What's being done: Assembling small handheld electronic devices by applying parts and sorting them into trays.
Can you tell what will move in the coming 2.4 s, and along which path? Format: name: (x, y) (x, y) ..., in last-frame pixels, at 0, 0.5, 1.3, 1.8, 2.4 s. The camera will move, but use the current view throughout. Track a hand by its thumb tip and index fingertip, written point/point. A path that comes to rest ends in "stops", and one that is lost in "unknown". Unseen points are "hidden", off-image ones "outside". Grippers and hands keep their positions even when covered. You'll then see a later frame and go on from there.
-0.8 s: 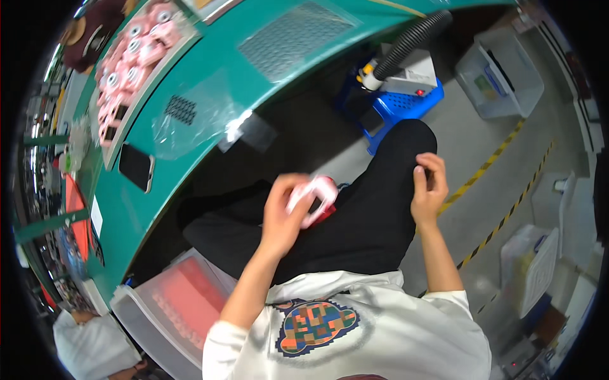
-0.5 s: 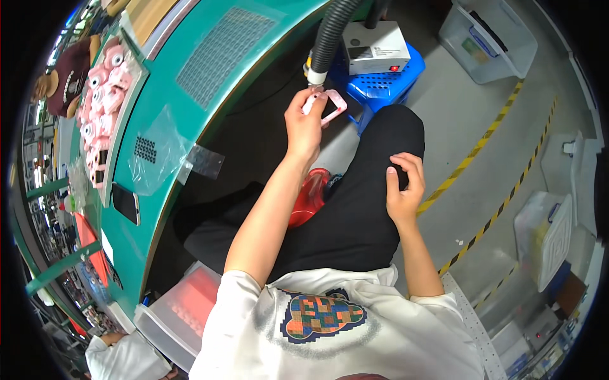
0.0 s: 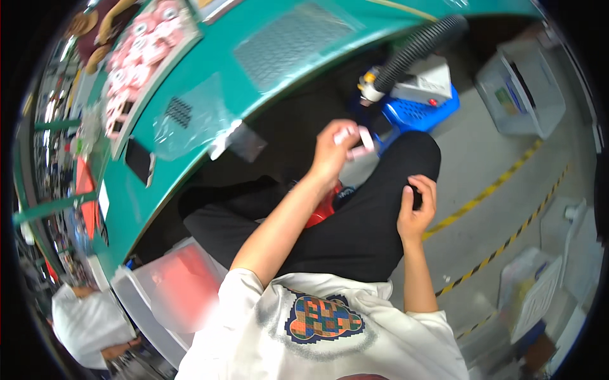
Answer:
pink toy camera: (356, 142) (256, 210) (240, 190) (241, 192) (230, 195)
small sheet of black stickers: (178, 111) (178, 111) (185, 150) stops
left hand: (353, 135)/(354, 129) (240, 193)/(252, 183) (207, 170)/(217, 157) (207, 171)/(216, 157) (199, 184)/(215, 169)
right hand: (404, 190)/(406, 181) (202, 116)/(183, 111) (211, 159)/(205, 153) (208, 162)/(208, 158) (200, 148)/(200, 148)

